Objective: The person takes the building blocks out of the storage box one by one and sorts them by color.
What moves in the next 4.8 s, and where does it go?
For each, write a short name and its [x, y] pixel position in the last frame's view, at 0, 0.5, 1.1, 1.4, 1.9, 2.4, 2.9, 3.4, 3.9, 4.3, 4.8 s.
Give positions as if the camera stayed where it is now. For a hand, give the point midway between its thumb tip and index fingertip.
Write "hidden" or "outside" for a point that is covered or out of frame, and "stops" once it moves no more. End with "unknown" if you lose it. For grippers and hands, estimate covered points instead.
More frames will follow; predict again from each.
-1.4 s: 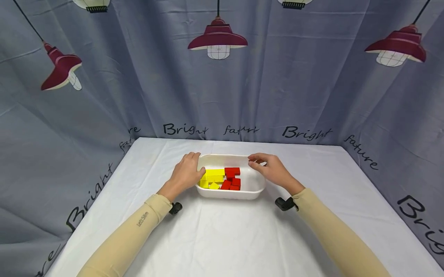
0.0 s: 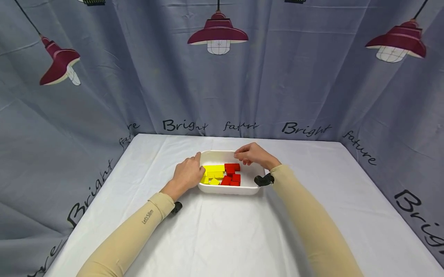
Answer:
long red rectangular block: [232, 167] [232, 167] [232, 167] [232, 168] [233, 168] [233, 166] [236, 162] [245, 155] [259, 153] [267, 154] [272, 159]
right hand: [240, 156] [238, 162] [241, 167] [241, 168] [243, 170] [243, 170] [246, 164] [255, 157] [269, 155] [277, 157] [280, 161]

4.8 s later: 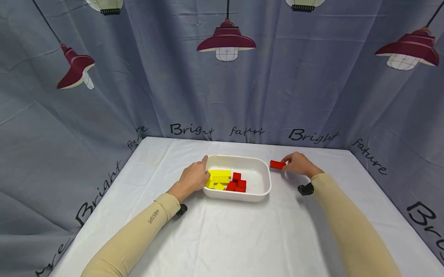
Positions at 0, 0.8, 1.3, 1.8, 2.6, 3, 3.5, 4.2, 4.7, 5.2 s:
right hand: [287, 167] [287, 169] [280, 165] [274, 161] [257, 157] [249, 158] [244, 161] [240, 168] [239, 173] [240, 176]

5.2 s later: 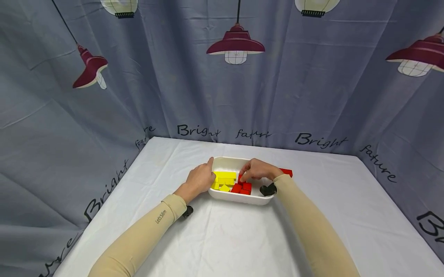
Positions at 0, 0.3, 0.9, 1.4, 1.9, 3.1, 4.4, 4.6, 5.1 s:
red cube block: [242, 178] [242, 178] [243, 177] [243, 176] [246, 172] [268, 162] [296, 166] [297, 168] [298, 170]
right hand: [245, 179] [245, 179] [246, 178] [248, 178] [250, 172] [273, 161] [301, 166] [303, 167] [305, 170]

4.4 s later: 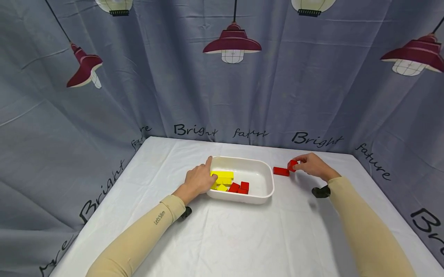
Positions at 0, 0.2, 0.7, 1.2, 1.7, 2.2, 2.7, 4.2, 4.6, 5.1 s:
right hand: [298, 165] [300, 166] [302, 169] [300, 171] [300, 168] [296, 167] [289, 164] [265, 170] [258, 173] [251, 174]

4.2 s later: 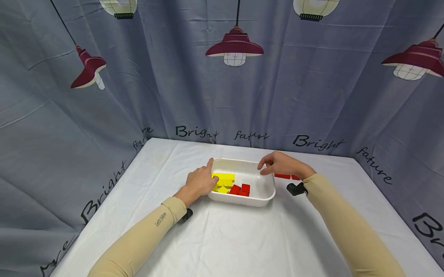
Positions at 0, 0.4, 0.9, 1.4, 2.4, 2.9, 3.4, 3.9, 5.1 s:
red cube block: [246, 188] [246, 188] [246, 188] [246, 188] [246, 187] [245, 183] [245, 183] [241, 180] [240, 178]
right hand: [266, 173] [259, 175] [252, 176] [250, 180] [250, 181] [249, 177] [252, 181] [249, 180] [248, 178]

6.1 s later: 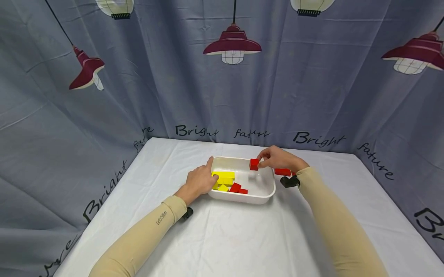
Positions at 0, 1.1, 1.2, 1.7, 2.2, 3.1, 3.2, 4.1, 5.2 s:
red cube block: [254, 165] [282, 158] [285, 158] [296, 160] [305, 163] [307, 172] stops
right hand: [263, 165] [291, 159] [294, 159] [306, 161] [315, 164] [317, 172] [317, 172] [316, 172] [303, 163]

